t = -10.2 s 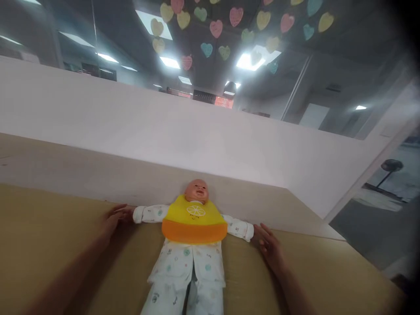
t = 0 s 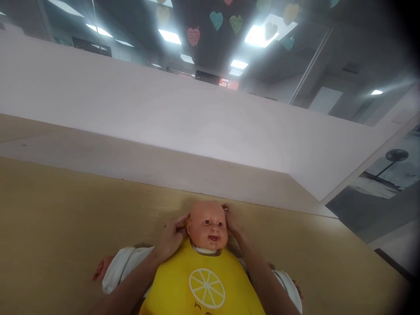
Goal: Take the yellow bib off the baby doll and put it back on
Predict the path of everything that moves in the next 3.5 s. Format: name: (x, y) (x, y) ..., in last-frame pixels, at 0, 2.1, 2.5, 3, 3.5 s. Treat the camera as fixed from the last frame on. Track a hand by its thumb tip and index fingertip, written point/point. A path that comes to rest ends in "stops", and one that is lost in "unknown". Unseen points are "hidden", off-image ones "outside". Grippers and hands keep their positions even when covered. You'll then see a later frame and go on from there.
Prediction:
yellow bib with orange pocket: (205, 287) (203, 276) (204, 278) stops

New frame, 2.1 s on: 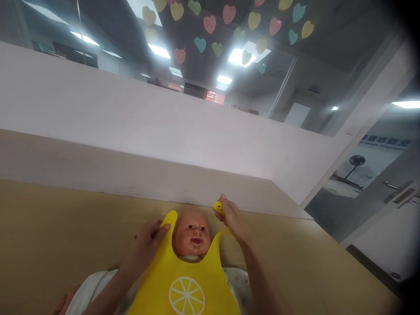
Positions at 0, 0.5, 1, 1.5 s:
right hand: (220, 196)/(218, 212) (186, 240)/(187, 235) (183, 245)/(189, 241) (184, 254)/(188, 247)

